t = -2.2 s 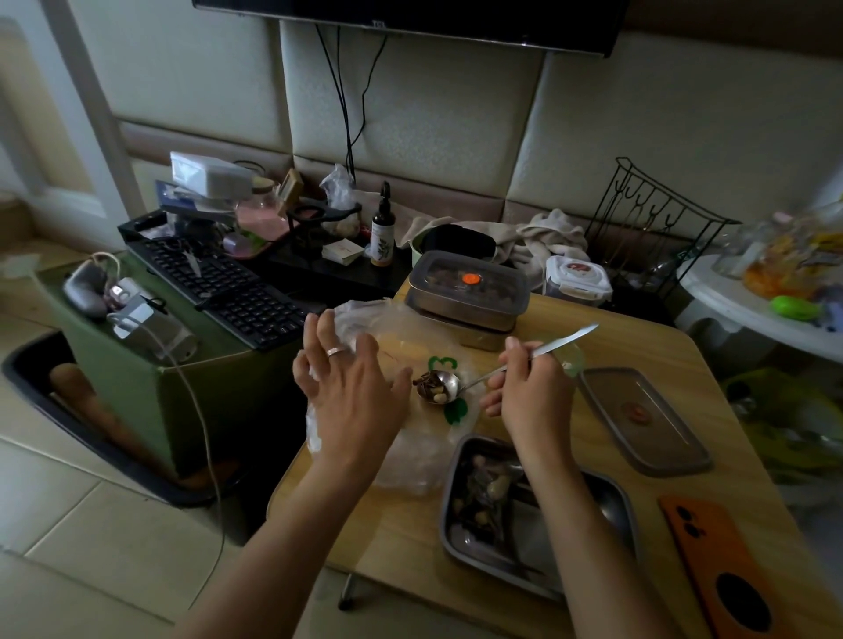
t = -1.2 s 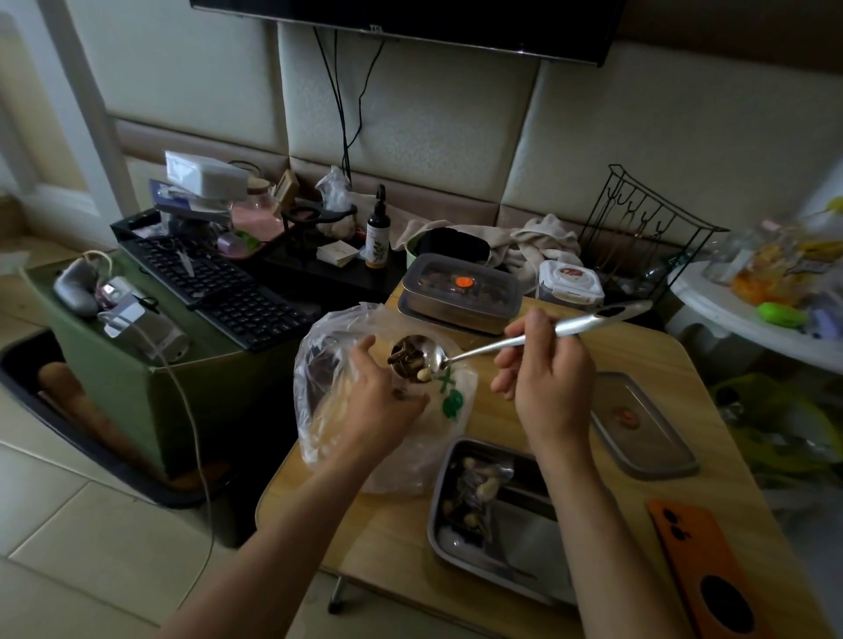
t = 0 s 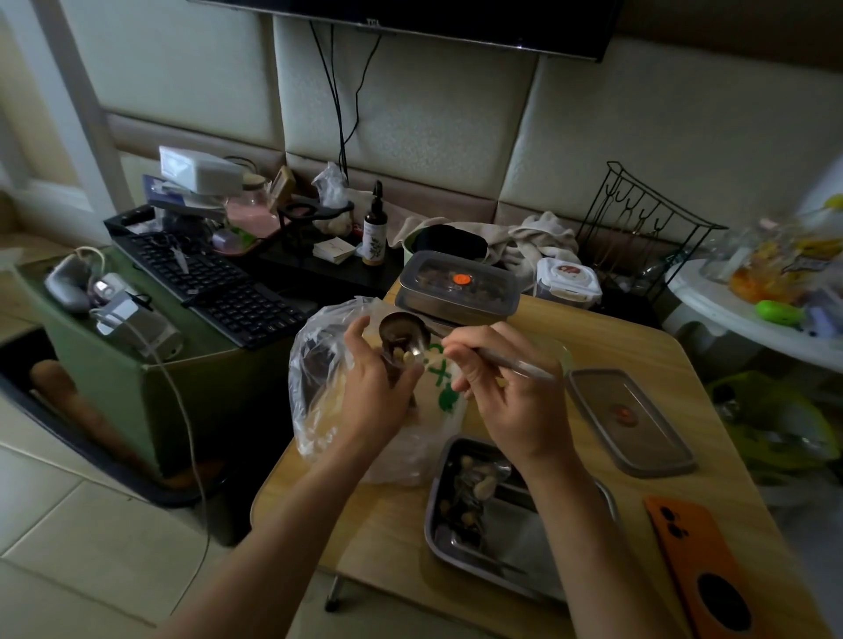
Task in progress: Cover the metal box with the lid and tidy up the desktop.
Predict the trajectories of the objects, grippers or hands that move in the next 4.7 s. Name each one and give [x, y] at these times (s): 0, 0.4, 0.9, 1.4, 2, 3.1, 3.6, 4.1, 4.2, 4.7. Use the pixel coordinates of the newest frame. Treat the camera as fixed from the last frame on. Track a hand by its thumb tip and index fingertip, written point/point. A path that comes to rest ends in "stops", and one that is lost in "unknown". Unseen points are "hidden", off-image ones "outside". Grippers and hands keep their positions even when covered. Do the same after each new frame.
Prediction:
long metal spoon: [454, 348] [458, 347] [510, 353] [447, 387] [482, 392] [467, 366] [512, 376] [485, 399] [489, 412] [513, 421]
large translucent plastic bag with green logo: [378, 394] [378, 394] [383, 399] [376, 399] [411, 384] [384, 375] stops
small clear snack pouch: [396, 370] [393, 367] hidden hidden hidden [393, 375] [386, 376] [424, 391] [427, 391] [438, 393]
spoonful of nuts and dried fruit: [400, 352] [392, 372] hidden hidden hidden hidden hidden hidden hidden hidden
left hand: [420, 363]/[371, 317] [421, 365]/[365, 319] [366, 321]/[377, 340] [319, 356]/[335, 376] [387, 324]/[399, 347] [410, 375]/[395, 376] [406, 365]/[394, 378] [445, 383]/[438, 390] [450, 386]/[443, 393] [462, 390]/[459, 392]
right hand: [460, 341]/[451, 343] [463, 341]/[451, 344] [531, 321]/[510, 346] [455, 333]/[459, 372] [500, 339]/[485, 384] [457, 342]/[449, 346] [536, 345]/[509, 367] [522, 400]/[502, 405] [518, 400]/[502, 405] [476, 369]/[471, 384]

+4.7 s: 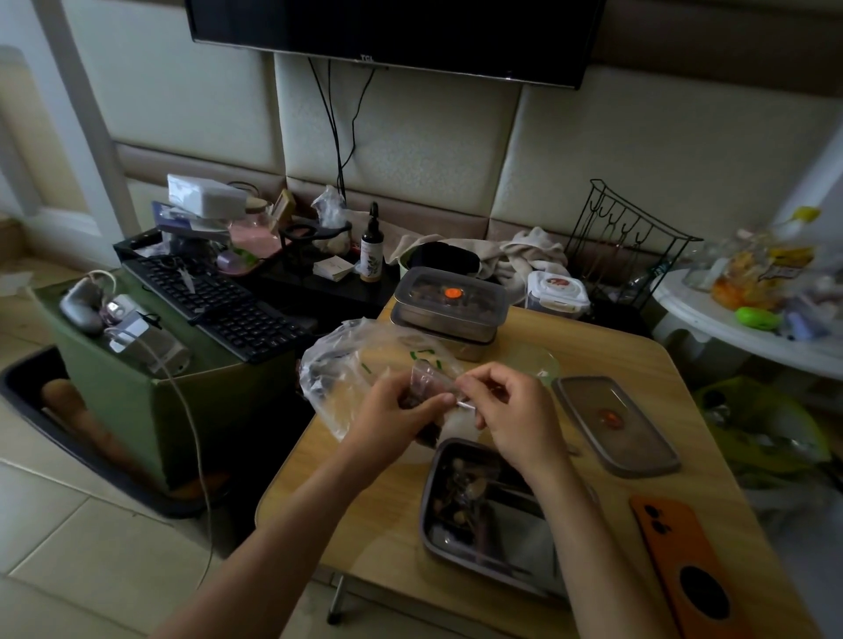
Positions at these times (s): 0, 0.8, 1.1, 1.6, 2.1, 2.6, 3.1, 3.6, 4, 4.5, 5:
small clear snack pouch: [429, 399] [437, 403] [429, 395] [429, 397] [432, 399] [432, 399] [434, 401] [434, 400] [444, 397] [442, 412] [440, 413]
left hand: [451, 395]/[449, 397] [437, 373]/[449, 386] [430, 366]/[441, 375] [435, 367]/[444, 375] [436, 364]/[446, 369] [439, 367]/[447, 371] [440, 367]/[451, 375] [440, 367]/[447, 379] [430, 362]/[436, 365] [438, 368]/[446, 372] [437, 366]/[444, 373]

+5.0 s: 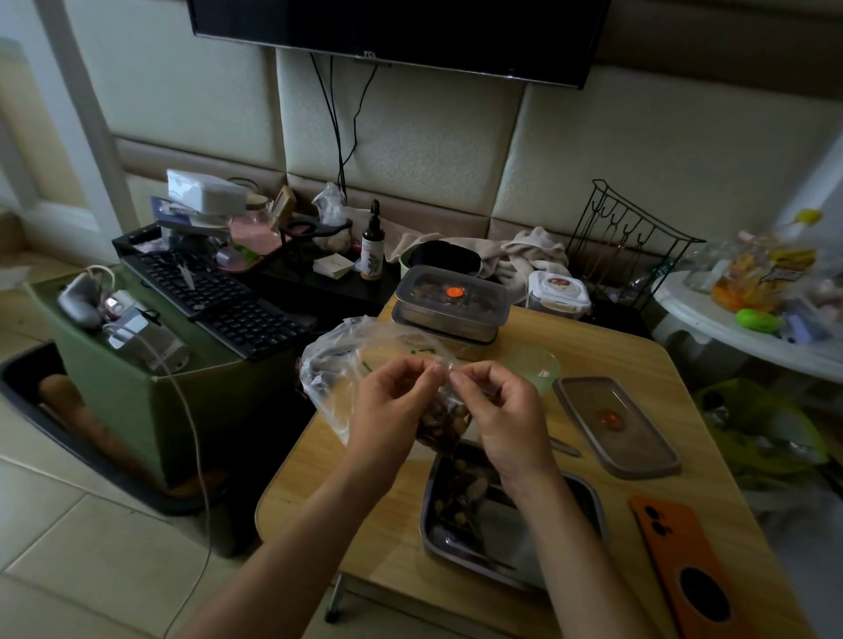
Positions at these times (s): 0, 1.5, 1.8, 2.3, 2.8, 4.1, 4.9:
small clear snack pouch: [443, 412] [499, 468] [524, 491] [521, 486] [488, 495] hidden hidden
translucent grey lid with orange valve: [615, 424] [615, 424] [615, 424] [615, 424] [615, 424] [516, 457] [503, 495]
left hand: [439, 366]/[446, 373] [498, 430]/[498, 441] [522, 446]/[517, 454] [518, 499]/[526, 453] [465, 457]/[471, 440] [426, 388]/[467, 436] [443, 434]/[442, 449]
right hand: [455, 373]/[452, 378] [521, 432]/[519, 442] [560, 452]/[555, 470] [546, 486]/[538, 466] [510, 505]/[509, 464] [641, 449]/[624, 455] [603, 466]/[609, 487]

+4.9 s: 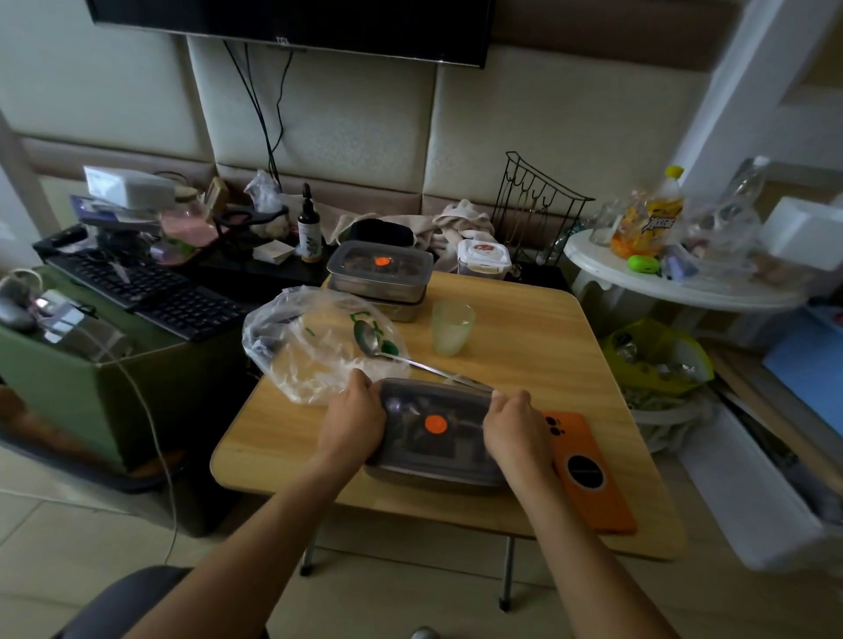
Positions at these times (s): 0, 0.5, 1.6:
rectangular metal box: [436, 445] [436, 447] [375, 259]
translucent grey lid with orange valve: [436, 428] [435, 429] [382, 243]
left hand: [373, 377]/[374, 391] [402, 389]/[371, 393] [332, 235]/[340, 222]
right hand: [505, 386]/[515, 404] [453, 399]/[503, 407] [436, 236]/[435, 247]

